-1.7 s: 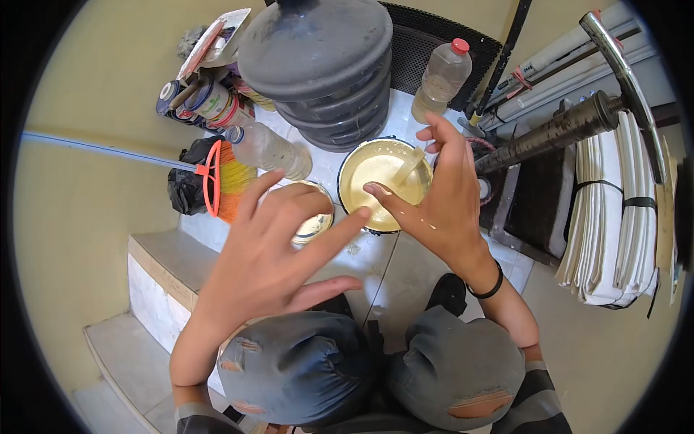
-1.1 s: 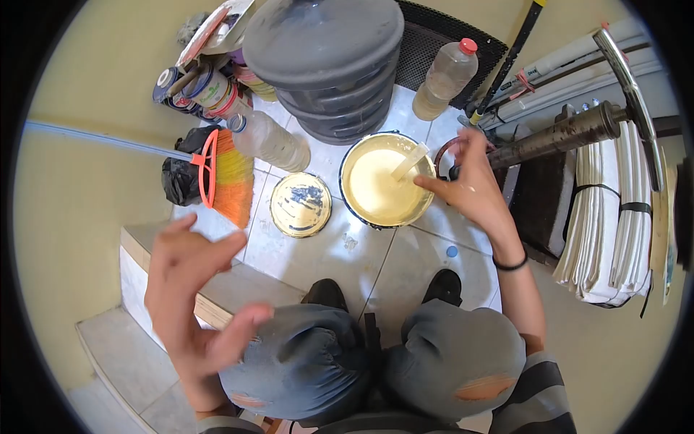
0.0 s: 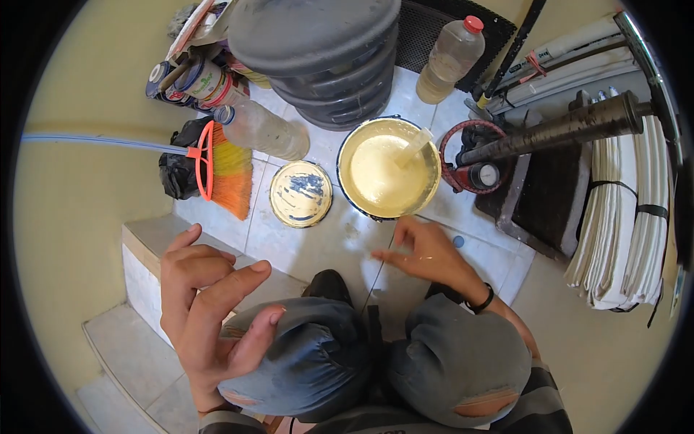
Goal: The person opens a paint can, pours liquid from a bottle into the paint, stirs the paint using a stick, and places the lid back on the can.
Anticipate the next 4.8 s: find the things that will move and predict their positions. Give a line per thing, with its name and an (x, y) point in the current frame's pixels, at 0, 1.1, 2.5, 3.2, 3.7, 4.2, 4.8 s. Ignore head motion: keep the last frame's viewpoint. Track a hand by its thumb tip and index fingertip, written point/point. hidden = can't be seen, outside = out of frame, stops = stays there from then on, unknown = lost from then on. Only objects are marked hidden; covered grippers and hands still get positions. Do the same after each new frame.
left hand: (286, 309)/(260, 270) (411, 302)/(461, 256) (403, 298)/(415, 166) (404, 316)/(436, 235) (407, 327)/(440, 272) (316, 368)/(306, 322) (358, 386)/(353, 347)
right hand: (376, 250)/(399, 256) (383, 177)/(456, 107) (421, 187)/(496, 130) (430, 198)/(525, 149) (427, 206)/(511, 144) (459, 152)/(479, 130) (418, 141)/(424, 123)

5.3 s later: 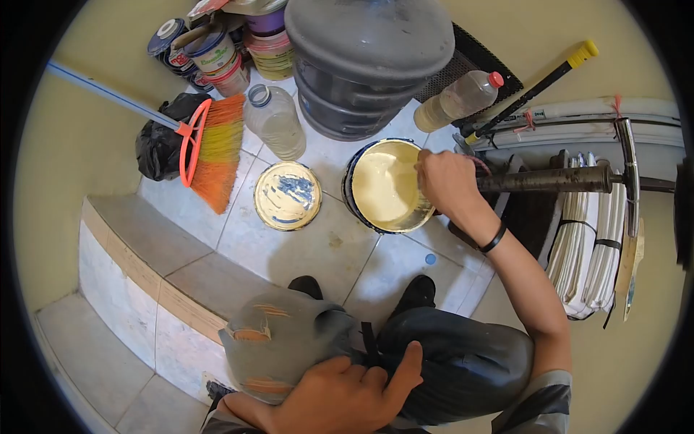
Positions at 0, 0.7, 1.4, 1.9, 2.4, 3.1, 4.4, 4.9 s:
paint-coated stirring stick: (415, 174) (411, 168) (407, 167) (412, 187) (399, 200) (386, 197) (417, 176) (417, 176)
blue bottle cap: (430, 259) (430, 259) (430, 259) (430, 259) (430, 259) (430, 259) (413, 263) (253, 97)
left hand: (409, 386)/(415, 348) (420, 377)/(428, 340) stops
right hand: (418, 170)/(425, 167) (424, 170)/(425, 173) (420, 170)/(423, 169) (418, 187)/(425, 187) (409, 199)/(415, 197) (393, 199)/(396, 197) (420, 269)/(414, 253) (272, 91)/(246, 85)

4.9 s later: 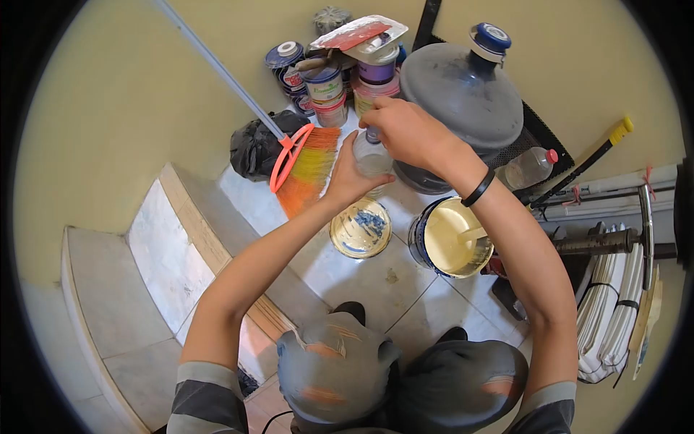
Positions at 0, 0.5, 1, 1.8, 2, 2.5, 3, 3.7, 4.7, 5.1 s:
paint-coated stirring stick: (472, 234) (472, 234) (472, 234) (472, 234) (472, 234) (472, 234) (457, 259) (448, 245) (466, 263) (468, 232)
clear plastic bottle with blue neck ring: (373, 161) (358, 167) (377, 165) (535, 180) (506, 181) (498, 174) stops
blue bottle cap: (372, 135) (387, 133) (405, 132) (577, 151) (539, 157) (524, 155) stops
left hand: (392, 179)/(353, 131) (388, 175)/(365, 136) (409, 185)/(387, 124) (440, 414)/(472, 367) (432, 381)/(451, 336) (430, 359)/(448, 314) stops
right hand: (388, 134)/(368, 123) (367, 143)/(368, 141) (393, 133)/(417, 133) (564, 145)/(579, 150) (528, 155)/(544, 159) (500, 218)/(511, 215) (468, 253)/(472, 254) (457, 248)/(459, 247) (477, 263)/(479, 261) (476, 233)/(480, 232)

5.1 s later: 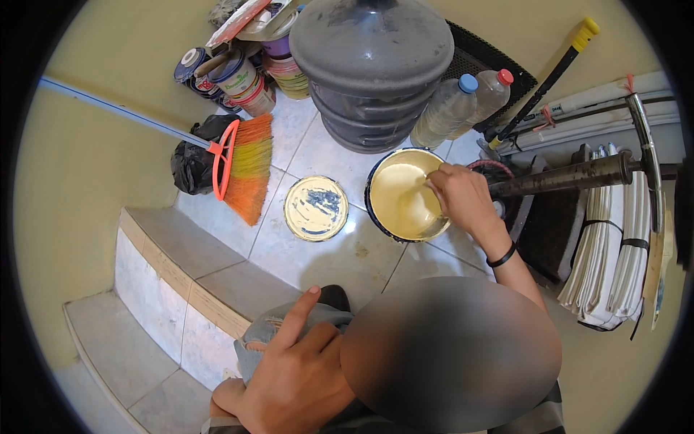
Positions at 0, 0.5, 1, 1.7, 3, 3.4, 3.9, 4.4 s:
paint-coated stirring stick: (427, 186) (434, 213) (422, 172) (436, 196) (437, 194) (401, 173) (417, 217) (436, 175)
right hand: (432, 187)/(437, 185) (444, 218)/(449, 219) (427, 174)/(433, 175) (443, 201)/(447, 198) (446, 196)/(448, 194) (407, 178)/(412, 178) (419, 212)/(425, 212) (442, 177)/(452, 181)

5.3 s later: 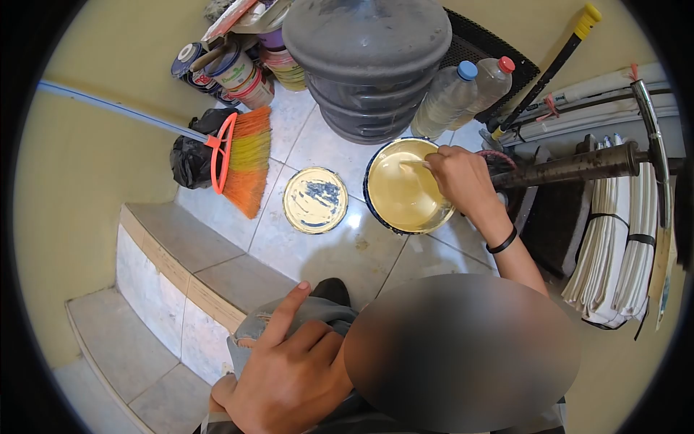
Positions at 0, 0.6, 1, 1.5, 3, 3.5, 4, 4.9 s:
paint-coated stirring stick: (416, 164) (422, 216) (414, 160) (425, 214) (415, 177) (423, 191) (434, 192) (424, 160)
right hand: (435, 167)/(439, 166) (430, 215)/(437, 216) (423, 163)/(429, 162) (430, 212)/(438, 211) (424, 182)/(429, 183) (430, 192)/(435, 191) (442, 192)/(447, 193) (429, 163)/(434, 166)

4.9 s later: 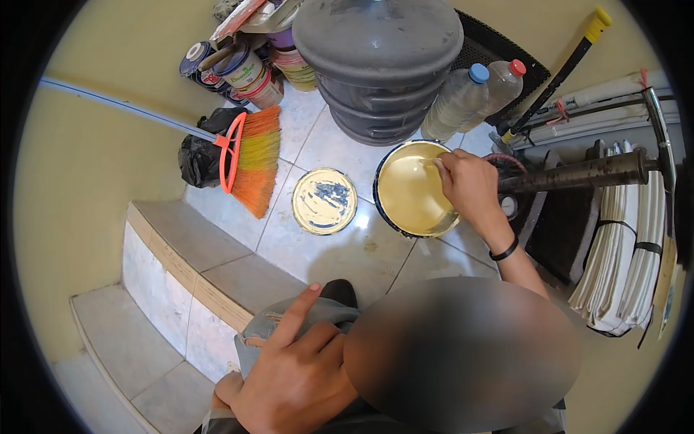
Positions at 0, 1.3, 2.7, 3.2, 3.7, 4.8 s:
paint-coated stirring stick: (435, 163) (426, 216) (434, 169) (412, 196) (420, 168) (448, 181)
left hand: (375, 359)/(378, 313) (379, 360)/(383, 314) (369, 337)/(344, 287) (362, 363)/(364, 369) (353, 388)/(348, 392) (352, 365)/(361, 359)
right hand: (439, 167)/(445, 169) (434, 215)/(439, 218) (448, 175)/(452, 174) (418, 200)/(423, 202) (424, 171)/(430, 172) (458, 184)/(462, 185)

